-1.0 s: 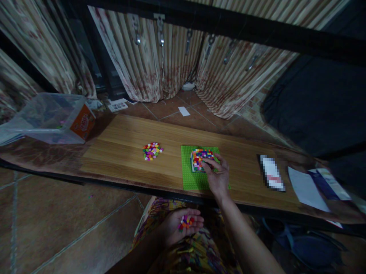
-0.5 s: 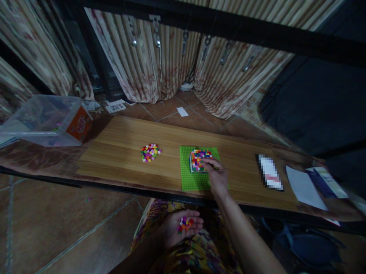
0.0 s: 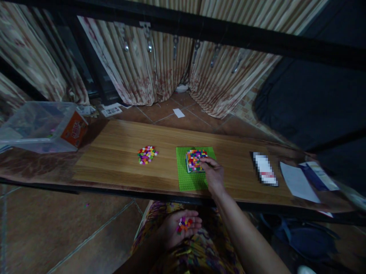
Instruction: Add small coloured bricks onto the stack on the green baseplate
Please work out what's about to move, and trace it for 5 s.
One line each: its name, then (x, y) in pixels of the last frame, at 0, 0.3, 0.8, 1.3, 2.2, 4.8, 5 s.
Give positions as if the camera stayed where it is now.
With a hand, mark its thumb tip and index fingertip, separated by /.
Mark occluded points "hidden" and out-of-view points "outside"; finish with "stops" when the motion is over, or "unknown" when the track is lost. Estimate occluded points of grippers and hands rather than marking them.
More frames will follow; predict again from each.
left hand: (189, 212)/(196, 215) (186, 208)/(195, 210) (195, 235)/(197, 213) (186, 208)/(195, 210) (185, 208)/(196, 210) (185, 205)/(195, 206) (184, 204)/(197, 208)
right hand: (201, 162)/(200, 160) (206, 167)/(205, 163) (195, 222)/(188, 216) (196, 214)/(192, 217) (198, 163)/(197, 161) (195, 215)/(193, 213) (200, 204)/(198, 200)

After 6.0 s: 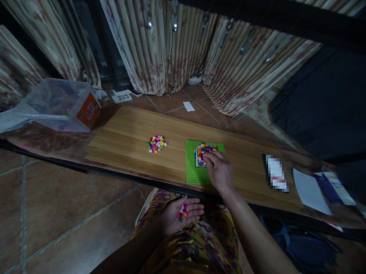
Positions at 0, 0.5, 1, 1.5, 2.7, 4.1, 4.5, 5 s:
right hand: (205, 157)/(201, 156) (206, 157)/(202, 155) (207, 153)/(209, 148) (206, 154)/(207, 149) (195, 209)/(192, 209) (213, 162)/(207, 158) (206, 158)/(201, 156) (203, 157)/(200, 162)

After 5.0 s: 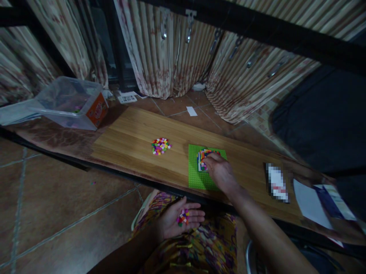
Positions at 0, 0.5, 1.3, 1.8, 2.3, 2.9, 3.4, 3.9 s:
small green brick: hidden hidden hidden hidden hidden (206, 174) (202, 162) hidden
right hand: (206, 162)/(202, 167) (210, 160)/(207, 157) (210, 158)/(208, 155) (194, 214)/(189, 210) (191, 216)/(186, 215) (209, 178)/(205, 175) (207, 164)/(203, 162) (206, 162)/(204, 160)

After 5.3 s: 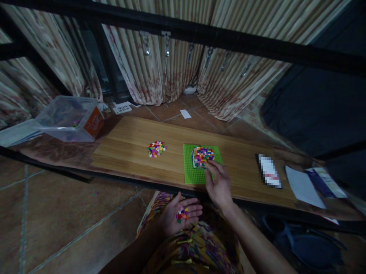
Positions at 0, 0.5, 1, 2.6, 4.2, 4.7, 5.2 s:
small yellow brick: hidden hidden hidden hidden (193, 206) (206, 170) (199, 157)
left hand: (181, 192)/(198, 200) (194, 221)/(201, 215) (183, 200)/(193, 196) (182, 192)/(199, 201) unknown
right hand: (208, 172)/(203, 163) (193, 220)/(189, 213) (191, 217)/(190, 217) (199, 163)/(196, 159) (194, 207)/(191, 207) (207, 173)/(204, 170) (202, 159)/(200, 157)

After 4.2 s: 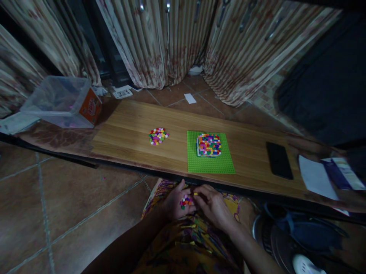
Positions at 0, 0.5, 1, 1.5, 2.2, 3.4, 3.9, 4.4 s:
small yellow brick: (196, 194) (211, 159) (203, 145) hidden hidden hidden hidden hidden
right hand: (197, 196)/(193, 196) (212, 162)/(209, 159) (207, 148)/(204, 145) (206, 148)/(206, 145) (208, 152)/(202, 148) (193, 204)/(187, 198) (194, 203)/(189, 201) (198, 195)/(194, 196)

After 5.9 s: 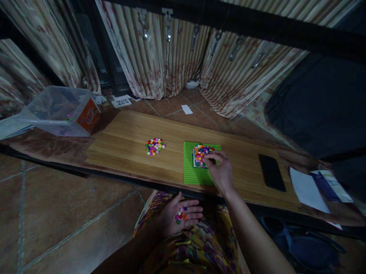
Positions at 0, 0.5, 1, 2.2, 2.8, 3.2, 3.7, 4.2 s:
small purple brick: hidden hidden hidden (189, 207) (190, 204) (199, 190) (204, 157) hidden
left hand: (182, 193)/(198, 203) (182, 193)/(198, 204) (180, 192)/(197, 203) (183, 199)/(187, 204) (189, 203)/(194, 204) (188, 200)/(193, 209) stops
right hand: (204, 158)/(204, 158) (202, 157)/(201, 159) (202, 180)/(198, 179) (191, 209)/(189, 209) (193, 207)/(190, 208) (202, 191)/(198, 190) (206, 158)/(205, 157) (205, 158)/(205, 157)

